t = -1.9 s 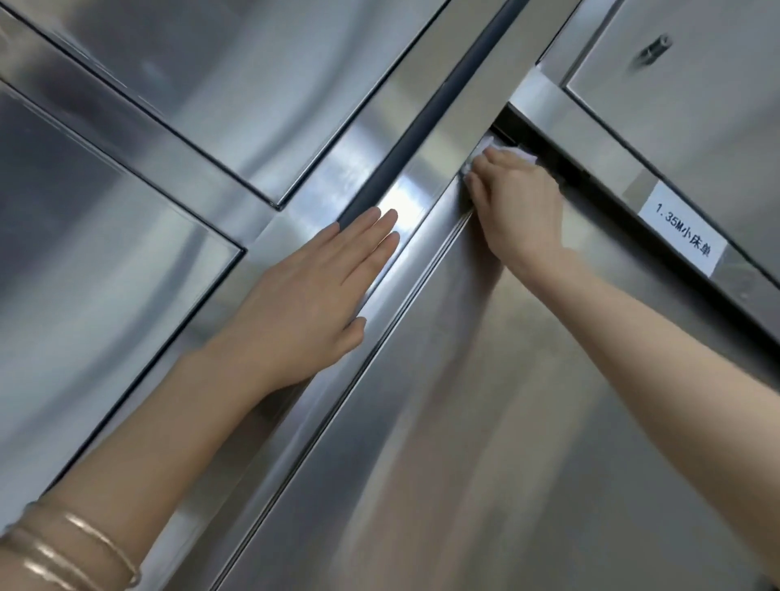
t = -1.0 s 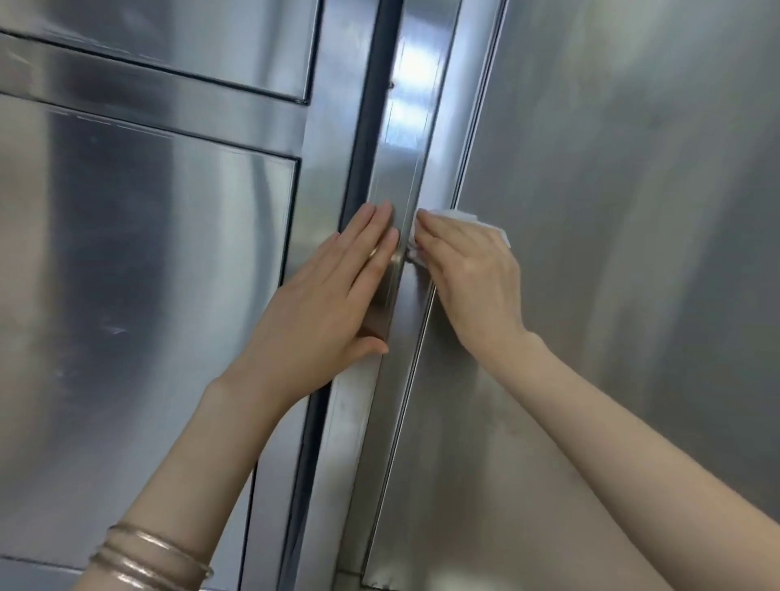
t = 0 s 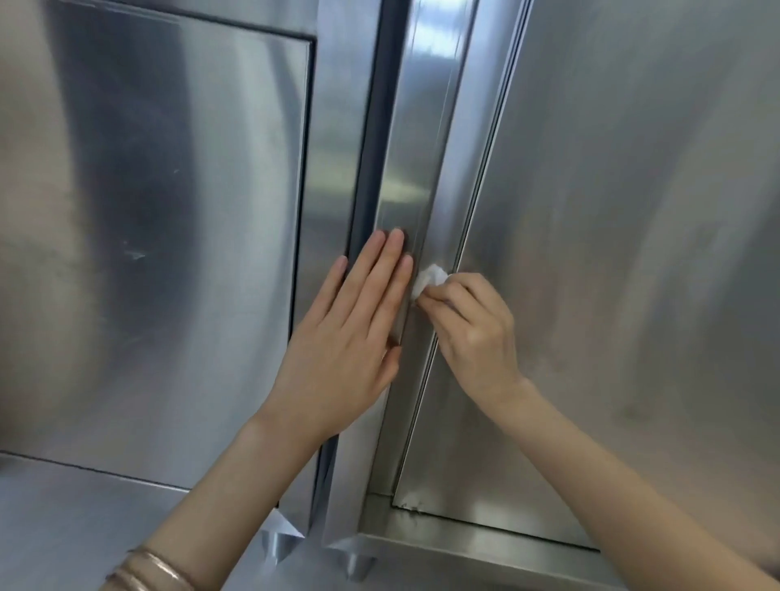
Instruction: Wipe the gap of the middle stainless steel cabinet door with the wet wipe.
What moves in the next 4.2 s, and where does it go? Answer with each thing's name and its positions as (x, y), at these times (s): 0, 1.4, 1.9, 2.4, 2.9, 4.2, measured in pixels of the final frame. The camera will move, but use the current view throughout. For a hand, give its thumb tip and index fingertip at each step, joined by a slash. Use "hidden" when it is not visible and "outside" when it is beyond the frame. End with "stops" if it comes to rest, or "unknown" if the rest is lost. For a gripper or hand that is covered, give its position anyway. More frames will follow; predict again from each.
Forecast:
white wet wipe: (429, 280) (391, 429) (391, 434) (376, 487) (398, 478) outside
left hand: (391, 333)/(398, 250) (335, 415)/(392, 372) (322, 395)/(369, 339) (329, 407)/(369, 349) (363, 410)/(392, 384) outside
right hand: (432, 291)/(429, 293) (396, 435)/(389, 432) (393, 460)/(385, 452) (380, 488)/(374, 497) (402, 495)/(398, 502) outside

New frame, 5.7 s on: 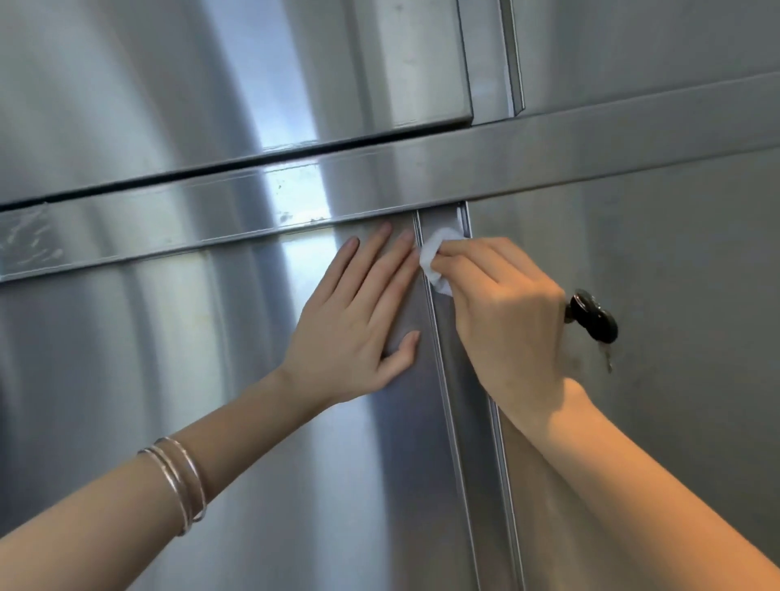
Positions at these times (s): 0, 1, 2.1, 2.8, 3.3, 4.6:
white wet wipe: (439, 257) (431, 243) (475, 494) outside outside outside
left hand: (413, 317)/(409, 243) (411, 321)/(409, 244) (434, 526)/(444, 460) outside/(456, 556) outside/(477, 559) outside
right hand: (462, 248)/(440, 256) (452, 247)/(440, 251) (496, 494)/(484, 511) outside outside outside

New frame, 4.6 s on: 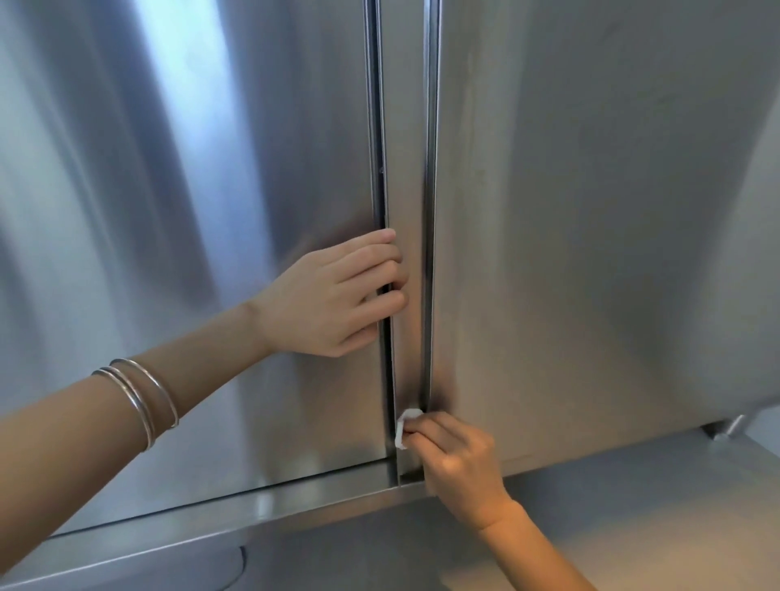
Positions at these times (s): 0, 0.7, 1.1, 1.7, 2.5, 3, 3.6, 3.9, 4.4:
white wet wipe: (407, 426) (407, 459) (496, 357) outside outside outside outside outside outside
stainless steel sliding cabinet door with lock: (591, 225) (591, 225) (591, 225) (635, 20) (590, 40) (478, 39) (430, 54) outside outside
left hand: (379, 294)/(386, 287) (374, 291)/(382, 287) (419, 288)/(418, 280) outside (660, 81)/outside (487, 116)/(535, 44) (487, 3)/outside outside outside
right hand: (416, 420)/(410, 440) (409, 454)/(406, 469) (506, 359)/(497, 377) outside outside outside outside outside outside

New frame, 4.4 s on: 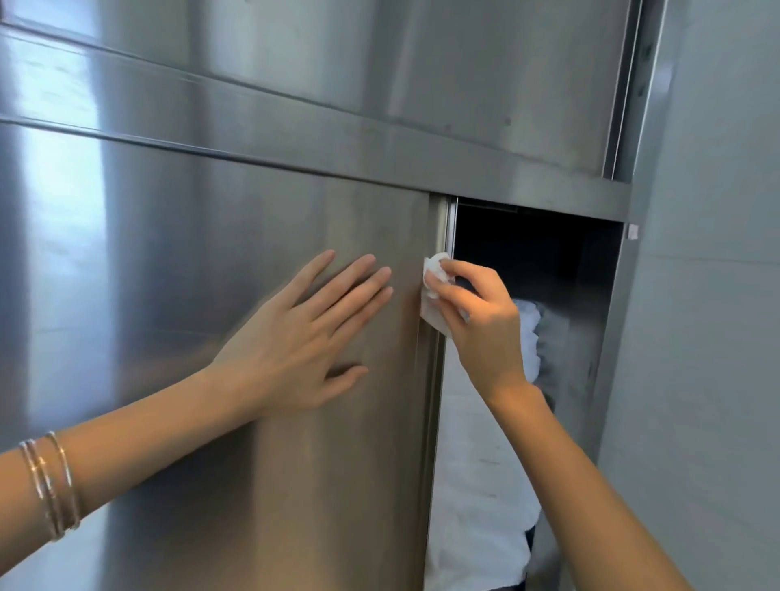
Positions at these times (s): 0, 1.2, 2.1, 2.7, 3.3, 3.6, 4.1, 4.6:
white wet wipe: (435, 290) (431, 264) (441, 269) (438, 315) (441, 398) (413, 397) (422, 430) (423, 423)
left hand: (361, 353)/(377, 275) (359, 353)/(378, 279) (372, 354)/(388, 277) (371, 351)/(387, 277) (385, 455)/(388, 389) stops
right hand: (438, 293)/(435, 271) (437, 264)/(431, 256) (450, 252)/(448, 259) (445, 296)/(440, 297) (451, 386)/(446, 380) (430, 395)/(417, 402) (423, 433)/(429, 424) (427, 431)/(426, 408)

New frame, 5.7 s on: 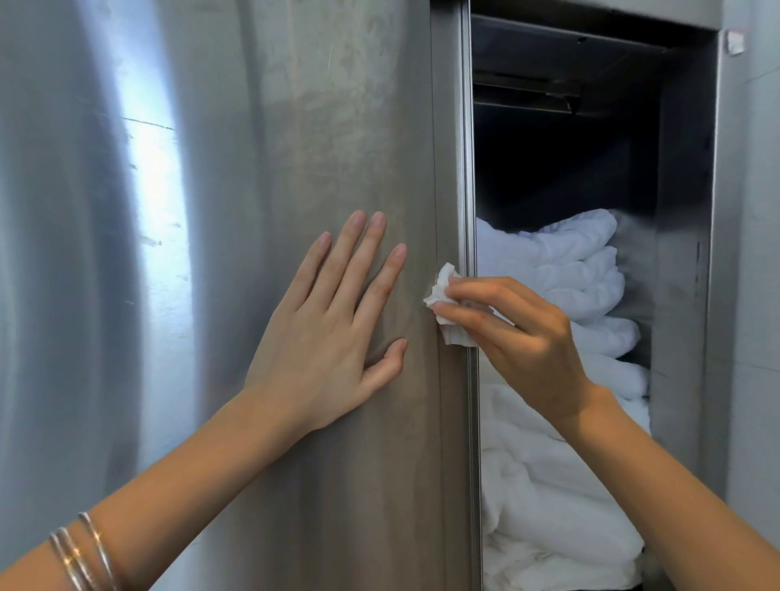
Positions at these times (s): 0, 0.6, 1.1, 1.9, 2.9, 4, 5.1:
white wet wipe: (446, 302) (450, 286) (442, 298) (446, 447) outside outside outside
left hand: (398, 324)/(391, 235) (401, 328)/(393, 235) (392, 335)/(383, 238) (383, 496)/(360, 390) (380, 558)/(364, 437) outside/(419, 561) outside
right hand: (458, 303)/(448, 291) (433, 345)/(447, 301) (409, 356)/(441, 297) (434, 498)/(445, 438) outside outside outside

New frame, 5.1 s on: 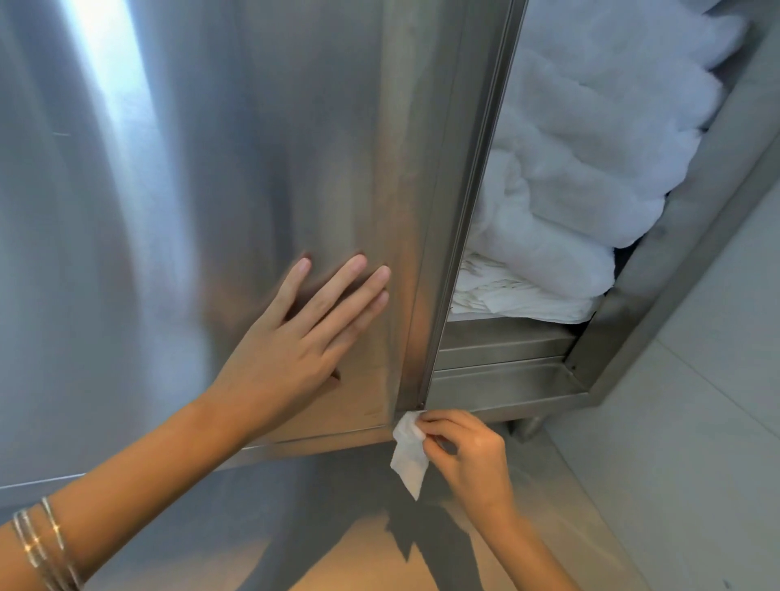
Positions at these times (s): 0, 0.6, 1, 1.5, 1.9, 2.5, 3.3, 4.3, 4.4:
white wet wipe: (409, 452) (501, 424) (556, 409) (577, 415) (587, 417) (635, 411) hidden hidden hidden
stainless steel sliding cabinet door with lock: (238, 225) (304, 229) (360, 227) (399, 236) (405, 239) (362, 254) stops
left hand: (324, 355)/(375, 273) (391, 349)/(456, 272) (477, 330)/(544, 275) (556, 321)/(626, 273) (574, 317)/(642, 267) (610, 340)/(642, 284) unknown
right hand: (431, 442)/(421, 429) (520, 410)/(514, 404) (579, 400)/(577, 392) (603, 408)/(597, 400) (613, 410)/(608, 402) (658, 396)/(651, 391) unknown

